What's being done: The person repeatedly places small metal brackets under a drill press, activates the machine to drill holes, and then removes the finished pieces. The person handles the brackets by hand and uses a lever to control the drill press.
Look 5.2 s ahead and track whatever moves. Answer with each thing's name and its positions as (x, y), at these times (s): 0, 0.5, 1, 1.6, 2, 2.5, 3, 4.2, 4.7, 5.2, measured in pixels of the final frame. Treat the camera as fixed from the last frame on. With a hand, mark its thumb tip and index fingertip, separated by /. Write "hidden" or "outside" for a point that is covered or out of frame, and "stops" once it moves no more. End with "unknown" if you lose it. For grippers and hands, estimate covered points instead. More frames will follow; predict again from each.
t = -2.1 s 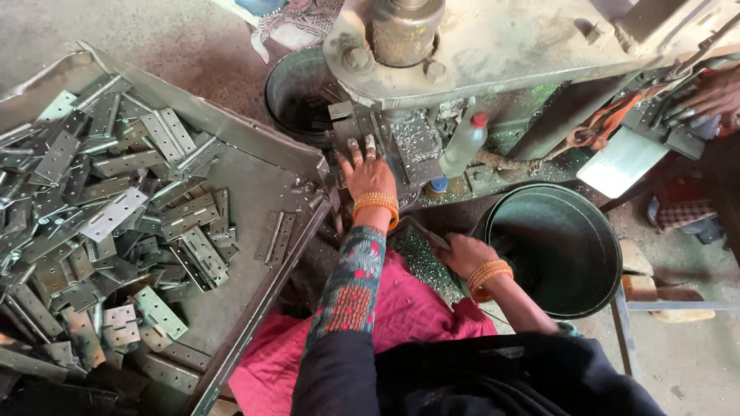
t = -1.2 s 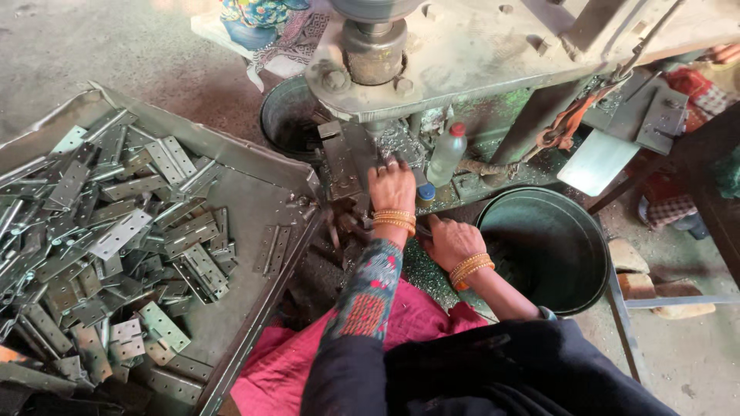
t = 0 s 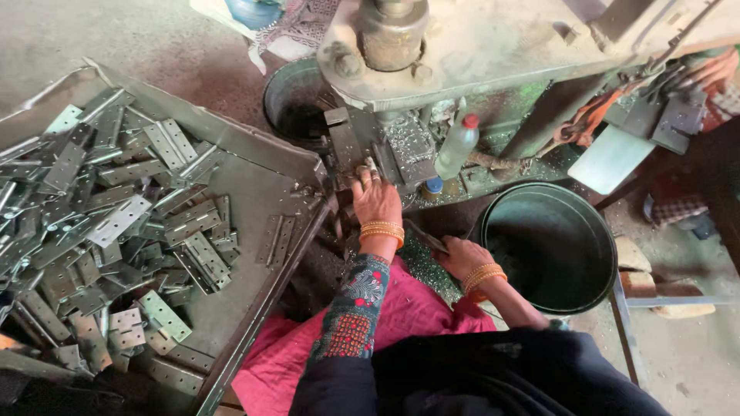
bent metal drill press lever: (425, 237) (425, 237) (426, 240) (428, 230) (426, 219) (422, 224) (425, 234) (432, 232) (425, 231) (421, 224)
steel hinge: (370, 166) (365, 151) (361, 143) hidden hidden hidden hidden hidden hidden hidden
steel hinge: (275, 240) (275, 240) (275, 240) (275, 240) (261, 227) (366, 173) (362, 156) (362, 125) (381, 176) (373, 178)
left hand: (386, 182)/(378, 172) (382, 166)/(376, 161) (375, 163)/(370, 146) (355, 193)/(346, 182) (286, 225)/(253, 216) (395, 185)/(377, 178) (386, 174)/(377, 166) (374, 143)/(369, 134) (389, 188)/(389, 174) (393, 196)/(382, 185)
right hand: (432, 255)/(446, 254) (433, 249)/(444, 248) (430, 250)/(440, 248) (438, 239)/(453, 225) (437, 216)/(452, 205) (428, 238)/(442, 220) (430, 248)/(444, 244) (433, 248)/(445, 247) (424, 242)/(443, 231) (421, 238)/(442, 225)

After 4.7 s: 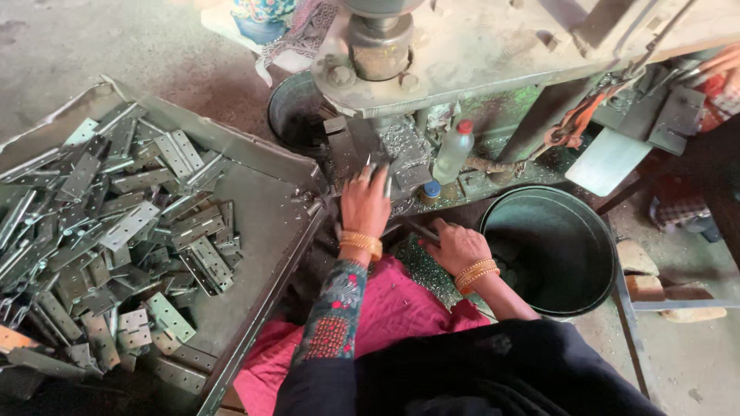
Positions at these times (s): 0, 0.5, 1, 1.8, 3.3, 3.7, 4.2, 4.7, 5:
steel hinge: (377, 176) (370, 178) (361, 161) (356, 141) hidden hidden hidden hidden hidden
steel hinge: (208, 265) (208, 265) (208, 265) (208, 265) (218, 253) (229, 252) (368, 179) (364, 161) (361, 161)
left hand: (386, 188)/(386, 175) (391, 197)/(380, 186) (386, 175)/(379, 173) (374, 161)/(370, 147) (218, 257)/(212, 251) (239, 258)/(231, 258) (364, 181)/(355, 159) (391, 176)/(376, 171) (384, 182)/(375, 176)
right hand: (420, 241)/(439, 230) (418, 237)/(438, 224) (430, 247)/(446, 245) (433, 253)/(448, 250) (432, 216)/(441, 204) (432, 216)/(439, 206) (427, 229)/(443, 220) (426, 246)/(442, 238) (427, 247)/(443, 242)

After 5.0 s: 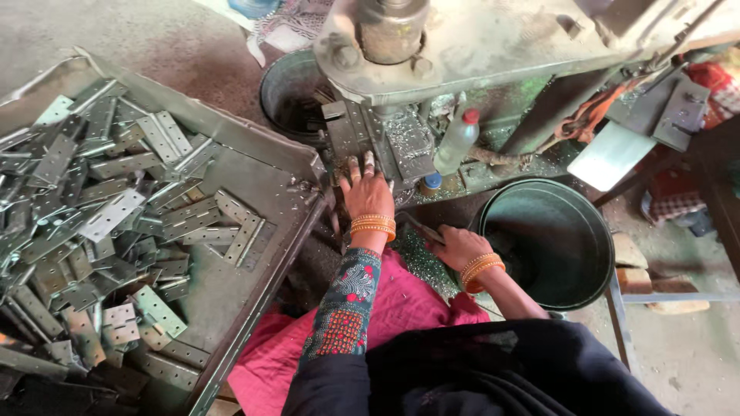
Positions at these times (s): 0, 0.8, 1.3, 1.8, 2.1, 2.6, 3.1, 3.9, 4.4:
bent metal drill press lever: (423, 229) (422, 228) (425, 244) (422, 217) (424, 223) (423, 231) (425, 239) (426, 238) (429, 232)
steel hinge: (365, 159) (357, 142) (357, 134) (379, 187) (380, 155) (367, 159) (361, 149) (352, 129) hidden
left hand: (386, 181)/(377, 175) (375, 164)/(371, 156) (374, 152)/(370, 143) (383, 206)/(386, 196) (395, 170)/(392, 170) (388, 175)/(378, 168) (389, 167)/(376, 156) (376, 147)/(368, 138) (258, 242)/(234, 234)
right hand: (428, 247)/(444, 243) (430, 250)/(447, 250) (431, 252)/(439, 251) (422, 239)/(438, 223) (423, 242)/(436, 221) (427, 250)/(444, 243) (432, 252)/(447, 252) (433, 250)/(446, 246) (440, 222)/(453, 213)

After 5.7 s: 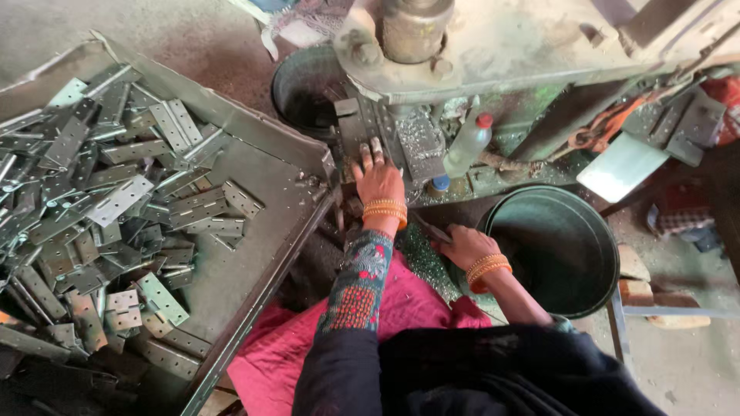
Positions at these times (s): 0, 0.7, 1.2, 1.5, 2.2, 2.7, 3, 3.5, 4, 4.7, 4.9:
bent metal drill press lever: (429, 229) (428, 239) (426, 244) (424, 232) (426, 240) (426, 227) (426, 230) (429, 245) (423, 250) (426, 248) (426, 239)
steel hinge: (373, 146) (370, 149) (368, 146) (366, 136) (397, 196) (384, 178) (382, 171) (373, 159) (370, 169) (366, 147) (366, 142)
left hand: (393, 174)/(386, 162) (383, 169)/(379, 159) (383, 167)/(377, 159) (381, 164)/(378, 160) (388, 213)/(394, 199) (394, 200)/(389, 195) (410, 184)/(391, 173) (391, 179)/(382, 171) (387, 181)/(381, 168) (383, 164)/(378, 151) (381, 162)/(379, 153)
right hand: (436, 257)/(449, 256) (433, 259)/(445, 255) (433, 258)/(445, 256) (433, 259)/(447, 256) (430, 249)/(445, 238) (428, 243)/(447, 232) (425, 245)/(443, 227) (431, 253)/(449, 246) (430, 255)/(443, 255) stops

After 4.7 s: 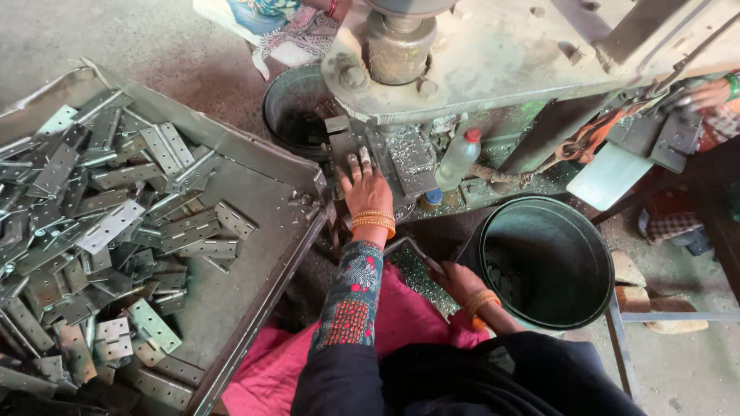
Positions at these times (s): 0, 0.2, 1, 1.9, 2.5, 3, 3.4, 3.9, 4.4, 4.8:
bent metal drill press lever: (423, 255) (423, 246) (414, 245) (423, 239) (423, 245) (422, 241) (420, 240) (425, 239) (424, 240) (423, 249)
steel hinge: (190, 230) (190, 230) (175, 240) (374, 196) (368, 176) (363, 155) (361, 144) (377, 206) (370, 179) (370, 171)
steel hinge: (210, 248) (210, 248) (209, 262) (260, 260) stops
left hand: (378, 172)/(373, 159) (377, 171)/(374, 162) (192, 244)/(189, 221) (398, 213)/(383, 202) (385, 190)/(379, 186) (377, 176)/(372, 171) (377, 171)/(372, 161) (388, 220)/(384, 205) (398, 200)/(381, 192) (397, 188)/(381, 184)
right hand: (429, 265)/(441, 268) (428, 266)/(443, 266) (430, 234)/(442, 222) (429, 251)/(441, 230) (431, 268)/(445, 264) (429, 269)/(443, 266) (428, 267)/(444, 268) (432, 250)/(446, 239) (428, 255)/(445, 240) (430, 264)/(447, 259)

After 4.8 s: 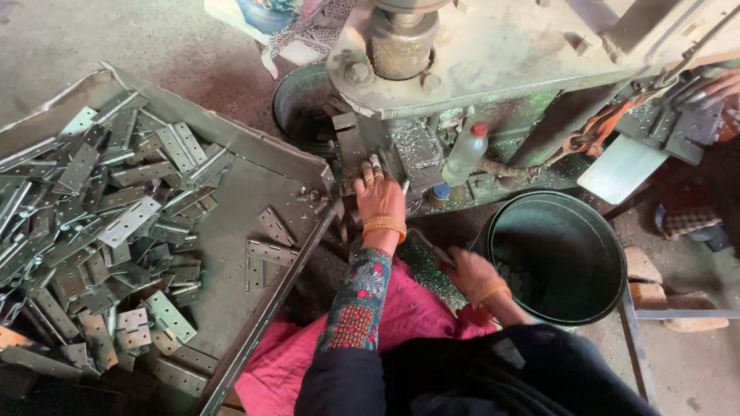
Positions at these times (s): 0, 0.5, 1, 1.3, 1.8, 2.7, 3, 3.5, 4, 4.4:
bent metal drill press lever: (429, 244) (431, 247) (429, 238) (429, 244) (426, 247) (459, 260) (422, 229) (427, 248) stops
steel hinge: (275, 225) (275, 225) (275, 225) (275, 225) (254, 226) (368, 230) (371, 176) (370, 168) (368, 157) (366, 153)
steel hinge: (373, 166) (368, 158) (367, 143) (362, 135) hidden hidden hidden hidden hidden hidden
left hand: (402, 184)/(386, 180) (391, 176)/(384, 166) (384, 170)/(381, 152) (389, 157)/(382, 152) (271, 215)/(259, 213) (361, 224)/(356, 210) (383, 184)/(376, 171) (389, 188)/(384, 187) (382, 175)/(378, 173) (380, 172)/(376, 158)
right hand: (435, 259)/(453, 254) (439, 259)/(452, 257) (435, 259)/(450, 258) (438, 255)/(451, 255) (433, 258)/(447, 249) (389, 233)/(383, 214) (428, 238)/(443, 221) (434, 257)/(449, 253) (433, 262)/(447, 260) (437, 266)/(446, 263)

